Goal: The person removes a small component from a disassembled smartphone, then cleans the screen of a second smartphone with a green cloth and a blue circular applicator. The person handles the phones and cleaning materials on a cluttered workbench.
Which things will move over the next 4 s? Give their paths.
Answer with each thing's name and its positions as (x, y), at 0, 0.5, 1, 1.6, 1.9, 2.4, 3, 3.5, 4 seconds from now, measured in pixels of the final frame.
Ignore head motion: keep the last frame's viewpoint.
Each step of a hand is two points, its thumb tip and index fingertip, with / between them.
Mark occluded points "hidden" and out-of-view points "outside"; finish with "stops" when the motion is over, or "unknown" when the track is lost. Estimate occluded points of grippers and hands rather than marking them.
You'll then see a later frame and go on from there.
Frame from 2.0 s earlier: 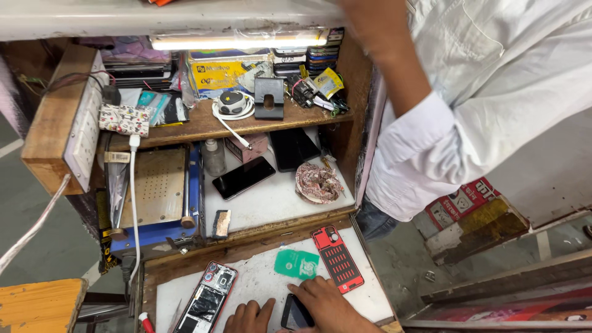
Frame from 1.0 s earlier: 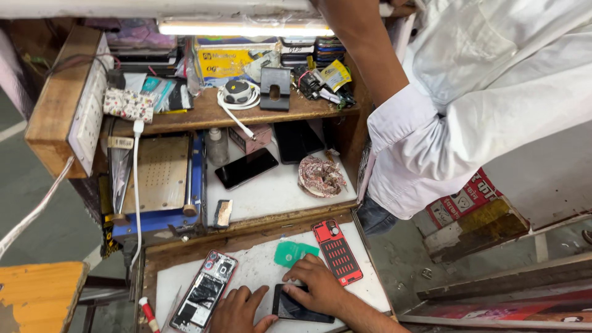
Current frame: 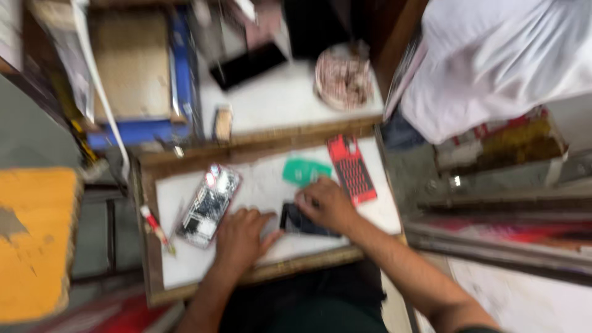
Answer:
left hand: (282, 236)/(274, 215) (284, 237)/(273, 206) (285, 238)/(274, 209) (285, 239)/(274, 208) (283, 238)/(272, 208) (280, 239)/(274, 211) (263, 211)/(260, 208) (128, 254)/(121, 249) (283, 250)/(293, 233)
right hand: (297, 203)/(297, 196) (298, 198)/(299, 192) (299, 200)/(301, 195) (304, 202)/(301, 196) (302, 196)/(300, 189) (304, 195)/(300, 192) (304, 204)/(298, 198) (215, 293)/(193, 289) (321, 289)/(307, 287)

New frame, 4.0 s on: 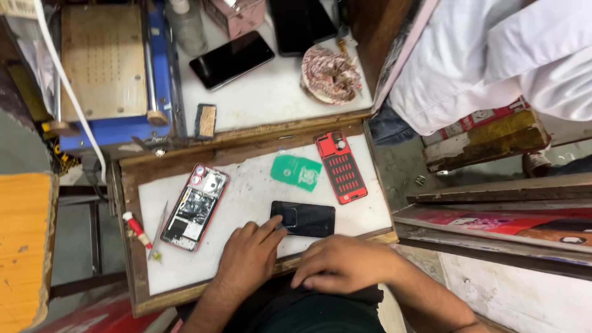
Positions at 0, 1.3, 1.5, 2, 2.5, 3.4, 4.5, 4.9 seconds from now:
left hand: (273, 249)/(283, 231) (259, 228)/(270, 208) (256, 221)/(267, 202) (257, 220)/(267, 204) (267, 223)/(268, 205) (274, 238)/(268, 205) (277, 242)/(268, 206) (278, 242)/(269, 210)
right hand: (311, 287)/(298, 286) (306, 209)/(326, 209) (291, 191)/(318, 193) (288, 192)/(307, 200) stops

